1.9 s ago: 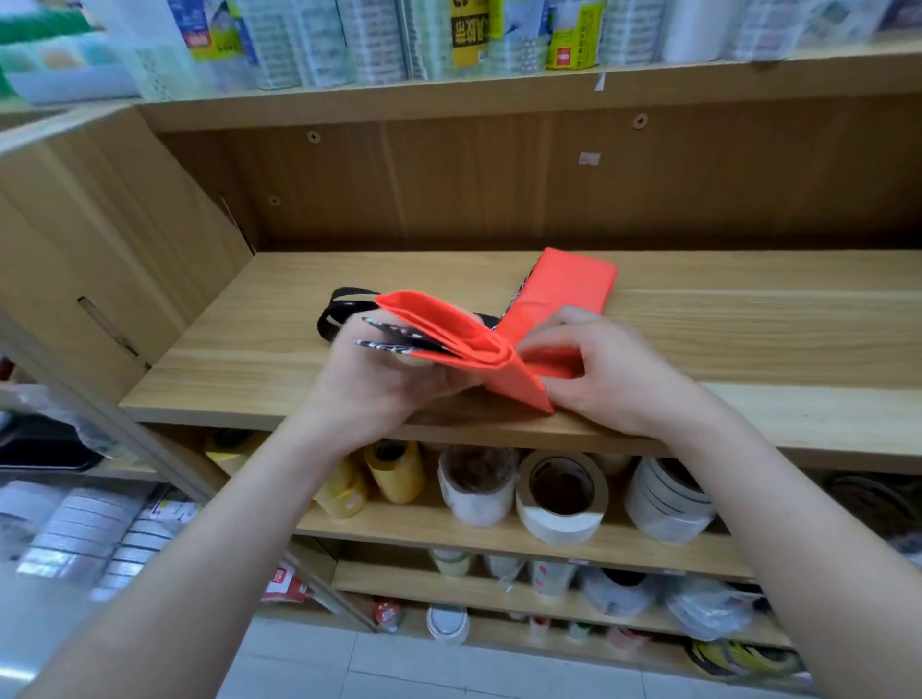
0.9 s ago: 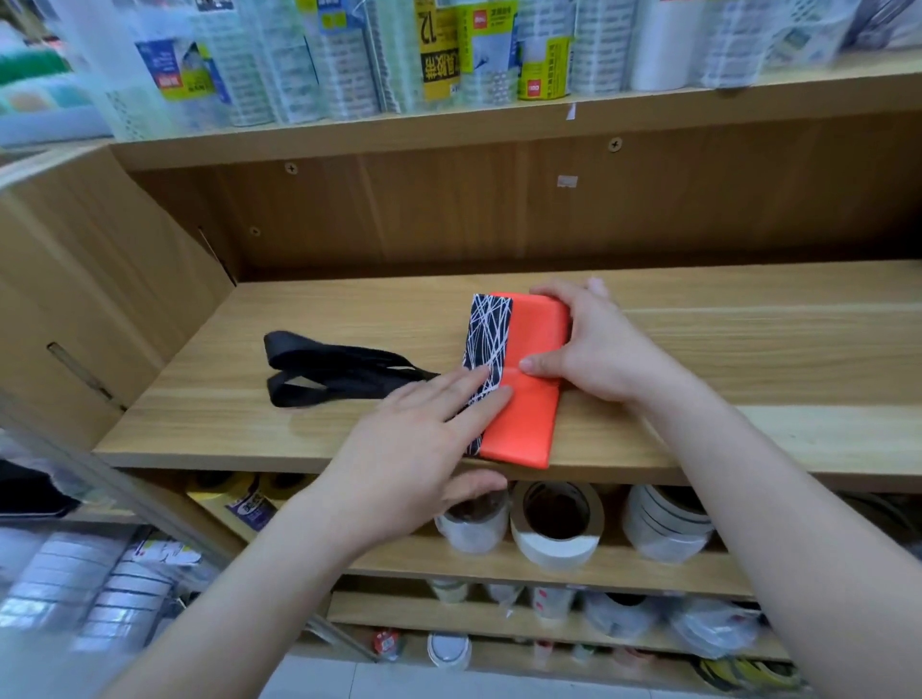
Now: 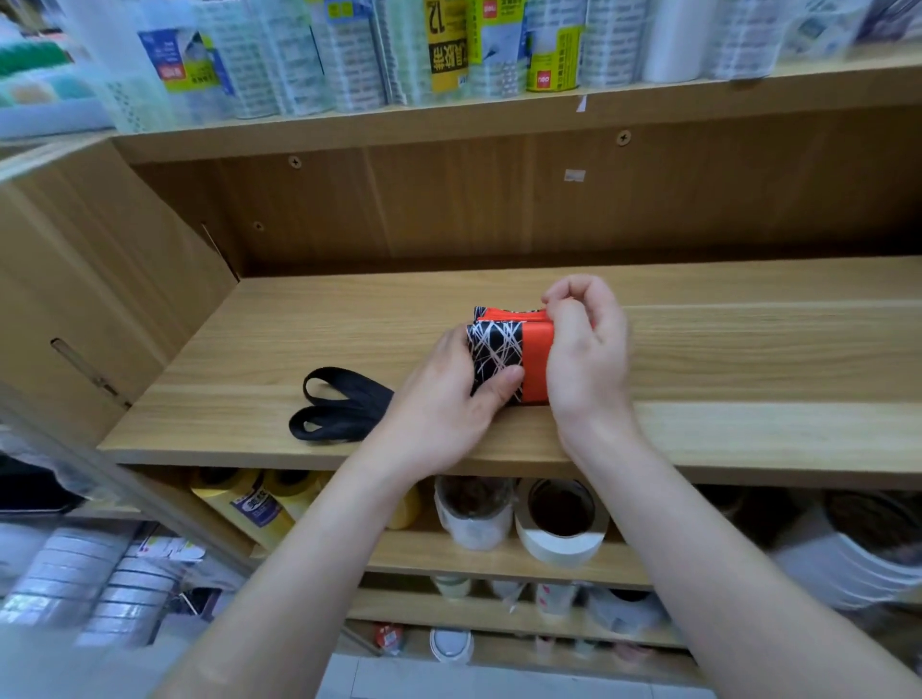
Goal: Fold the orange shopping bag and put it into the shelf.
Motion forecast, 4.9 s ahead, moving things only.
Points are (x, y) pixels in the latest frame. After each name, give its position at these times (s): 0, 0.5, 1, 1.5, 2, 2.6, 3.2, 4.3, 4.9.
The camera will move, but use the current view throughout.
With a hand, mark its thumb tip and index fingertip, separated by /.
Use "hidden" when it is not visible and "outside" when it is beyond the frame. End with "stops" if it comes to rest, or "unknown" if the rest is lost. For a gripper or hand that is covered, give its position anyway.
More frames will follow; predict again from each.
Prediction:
orange shopping bag with black handles: (519, 356) (536, 371) (553, 367) (568, 380) (625, 367) (594, 357) (657, 418) (613, 406) (675, 457)
left hand: (522, 364)/(497, 329) (533, 378)/(513, 349) (455, 424)/(441, 418) (387, 323)/(385, 304) (465, 443)/(465, 441) (454, 270)/(500, 192) (408, 311)/(383, 188) (363, 152)/(516, 182) (513, 378)/(503, 328)
right hand: (555, 299)/(543, 301) (507, 370)/(518, 361) (529, 359)/(547, 333) (535, 371)/(528, 334) (596, 357)/(586, 333) (587, 352)/(499, 280) (568, 383)/(558, 398) (550, 356)/(492, 296) (579, 386)/(573, 410)

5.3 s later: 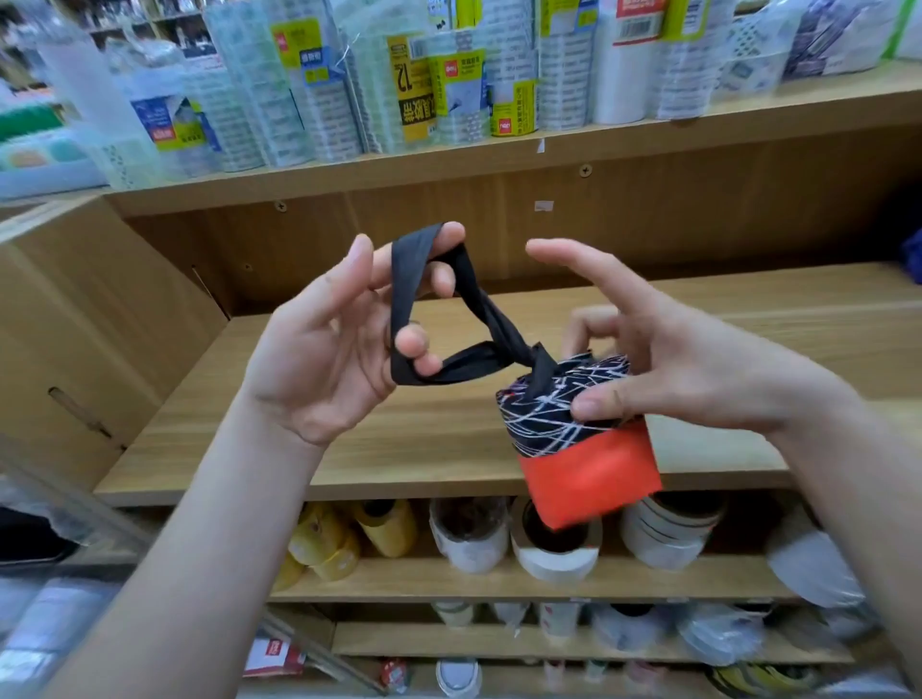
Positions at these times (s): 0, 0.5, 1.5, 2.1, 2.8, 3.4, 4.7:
orange shopping bag with black handles: (579, 437) (583, 406) (543, 406) (546, 412) (550, 363) (544, 362) (583, 321)
left hand: (390, 242)/(474, 246) (425, 311)/(468, 288) (463, 277)/(527, 292) (495, 345)/(509, 332) (531, 396)/(498, 346) (507, 359)/(515, 326) (585, 380)/(543, 324)
right hand: (572, 420)/(530, 245) (530, 358)/(508, 338) (557, 389)/(501, 283) (539, 394)/(502, 358) (564, 320)/(556, 302) (539, 323)/(551, 306) (609, 266)/(609, 272)

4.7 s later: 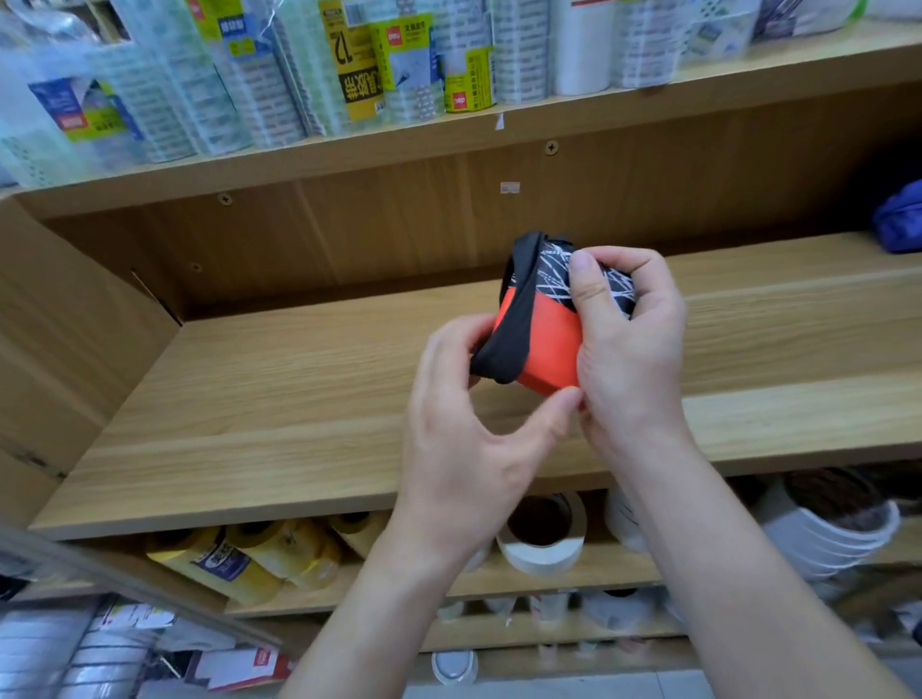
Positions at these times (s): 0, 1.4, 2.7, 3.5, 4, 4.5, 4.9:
orange shopping bag with black handles: (552, 314) (631, 424) (603, 338) (587, 312) (599, 288) (581, 327) (602, 346)
left hand: (556, 379)/(509, 319) (521, 363)/(516, 347) (586, 379)/(557, 334) (562, 340)/(548, 316) (565, 351)/(561, 330) (593, 312)/(576, 292) (575, 312)/(594, 279)
right hand: (577, 252)/(578, 259) (548, 382)/(524, 379) (590, 281)/(609, 284) (577, 286)/(610, 267) (644, 253)/(638, 242) (614, 258)/(569, 283) (613, 306)/(587, 281)

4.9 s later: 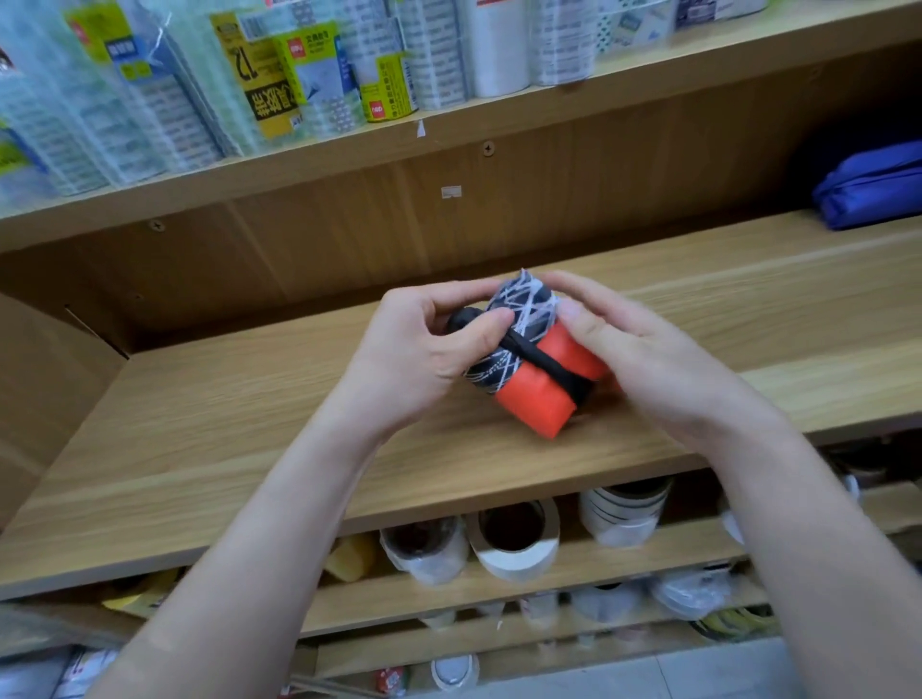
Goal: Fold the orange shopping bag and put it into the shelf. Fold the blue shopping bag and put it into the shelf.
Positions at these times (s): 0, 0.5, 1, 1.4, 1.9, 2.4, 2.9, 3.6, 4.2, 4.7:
orange shopping bag with black handles: (532, 355) (608, 304) (665, 224) (656, 237) (656, 237) (606, 249) (615, 253) stops
left hand: (508, 320)/(522, 285) (592, 316)/(575, 277) (641, 245)/(662, 210) (656, 249)/(648, 221) (650, 255)/(634, 219) (603, 272)/(580, 225) (830, 516)/(855, 515) outside outside outside
right hand: (548, 310)/(524, 285) (643, 315)/(668, 289) (755, 250)/(745, 201) (709, 245)/(694, 221) (811, 267)/(787, 230) (800, 325)/(783, 266) outside outside outside outside

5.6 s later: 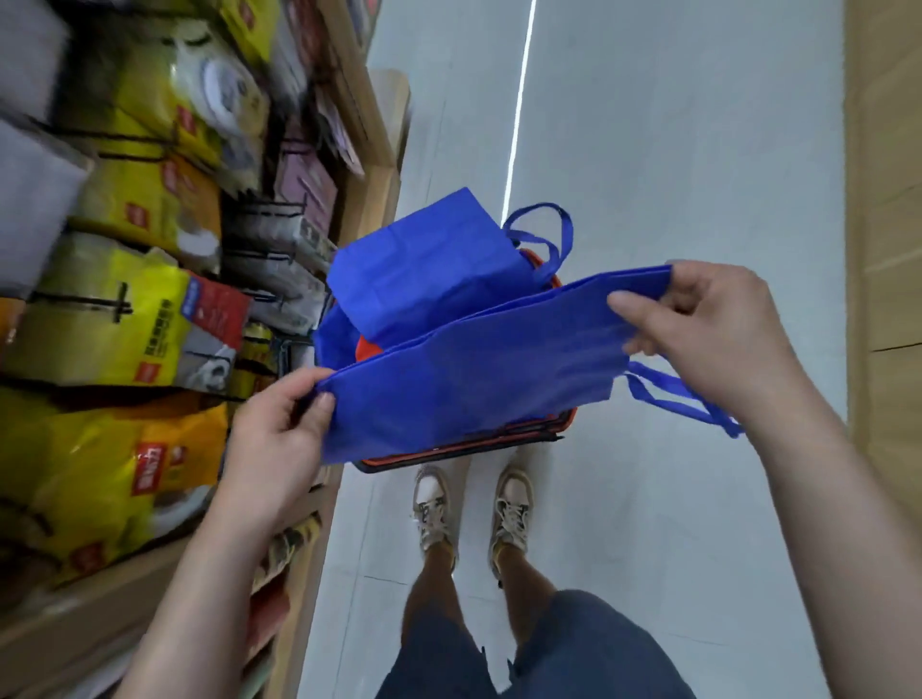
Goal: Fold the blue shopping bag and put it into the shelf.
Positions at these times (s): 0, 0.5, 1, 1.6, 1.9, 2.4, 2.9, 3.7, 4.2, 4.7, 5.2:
blue shopping bag: (490, 368) (488, 563) outside hidden hidden hidden hidden hidden hidden hidden hidden
left hand: (334, 393)/(355, 388) (286, 494)/(253, 301) outside unknown
right hand: (614, 295)/(619, 309) (416, 431)/(390, 455) unknown

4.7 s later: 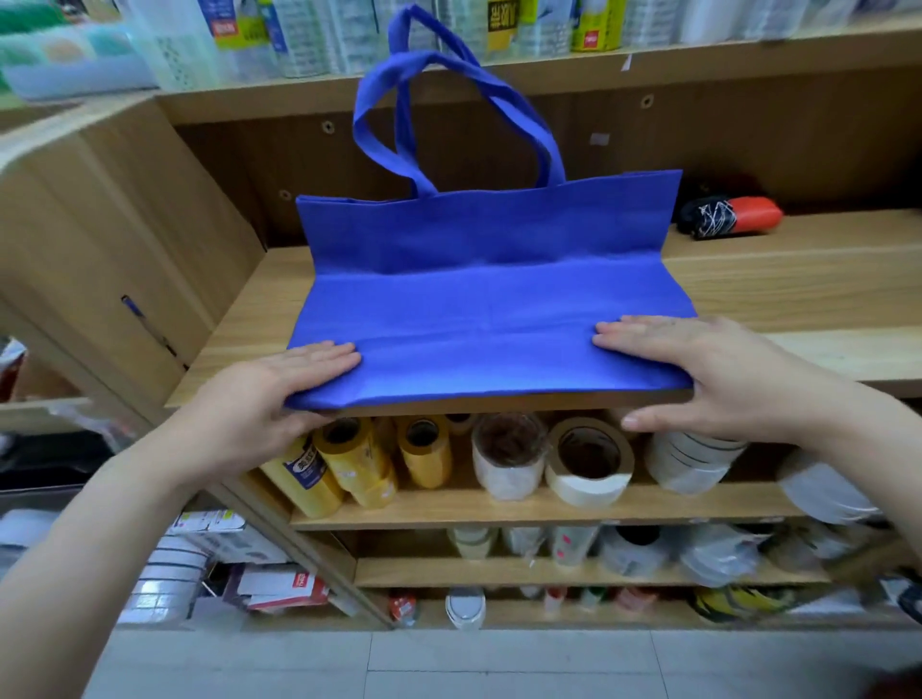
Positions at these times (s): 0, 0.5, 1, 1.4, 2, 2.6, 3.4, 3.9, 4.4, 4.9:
blue shopping bag: (487, 295) (495, 303) (491, 308) (493, 306) (496, 325) (500, 334) (485, 266) (494, 318) (496, 340) (486, 317)
left hand: (331, 426)/(363, 352) (303, 340)/(307, 339) (315, 329)/(282, 306) (366, 425)/(371, 330) (280, 312)/(267, 370) (371, 368)/(381, 335) (438, 371)/(414, 289) (468, 369)/(452, 295) (425, 393)/(479, 366) (468, 321)/(437, 283)
right hand: (619, 418)/(589, 344) (674, 315)/(684, 299) (663, 295)/(694, 280) (620, 396)/(602, 316) (670, 290)/(673, 285) (642, 286)/(675, 225) (493, 311)/(524, 378) (501, 345)/(526, 275) (503, 297)/(518, 232) (515, 211)/(493, 265)

